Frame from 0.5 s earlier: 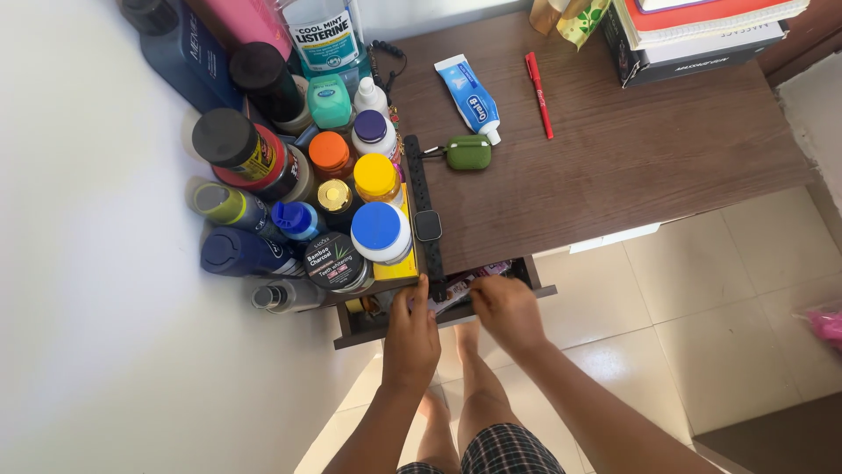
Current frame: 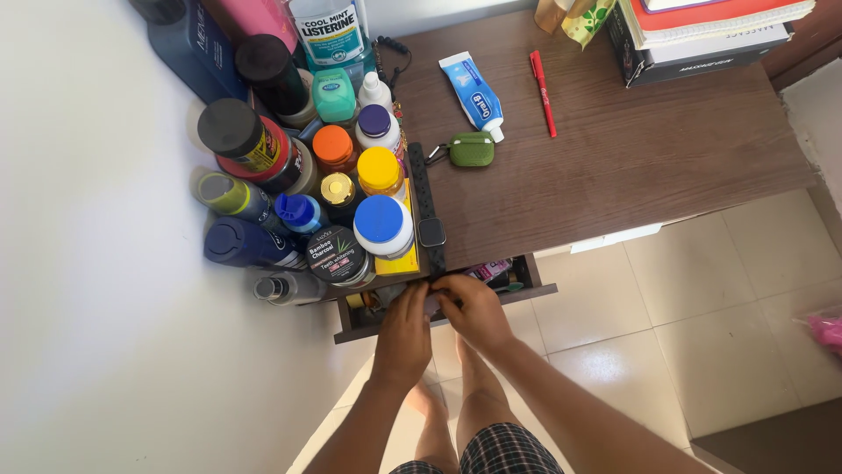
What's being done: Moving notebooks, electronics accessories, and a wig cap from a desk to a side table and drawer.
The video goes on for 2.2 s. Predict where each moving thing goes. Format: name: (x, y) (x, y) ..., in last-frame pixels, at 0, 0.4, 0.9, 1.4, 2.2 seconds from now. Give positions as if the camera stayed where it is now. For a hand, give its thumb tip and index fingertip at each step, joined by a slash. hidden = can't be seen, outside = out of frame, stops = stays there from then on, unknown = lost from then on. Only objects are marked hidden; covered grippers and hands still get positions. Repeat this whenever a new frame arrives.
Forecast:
black smartwatch: (432, 232) (426, 203) (420, 179) stops
dark wooden drawer: (443, 302) (443, 302) (443, 302) (436, 290) (447, 282)
plastic wig cap packet: (460, 282) (450, 283) (438, 285) (429, 278) hidden
left hand: (426, 314)/(423, 282) (445, 305)/(443, 278) (429, 324)/(444, 302) (434, 322)/(430, 310) (397, 295)/(391, 280)
right hand: (439, 298)/(436, 285) (444, 272)/(451, 251) (446, 256)/(459, 252) (480, 290)/(485, 273) (506, 268)/(500, 255)

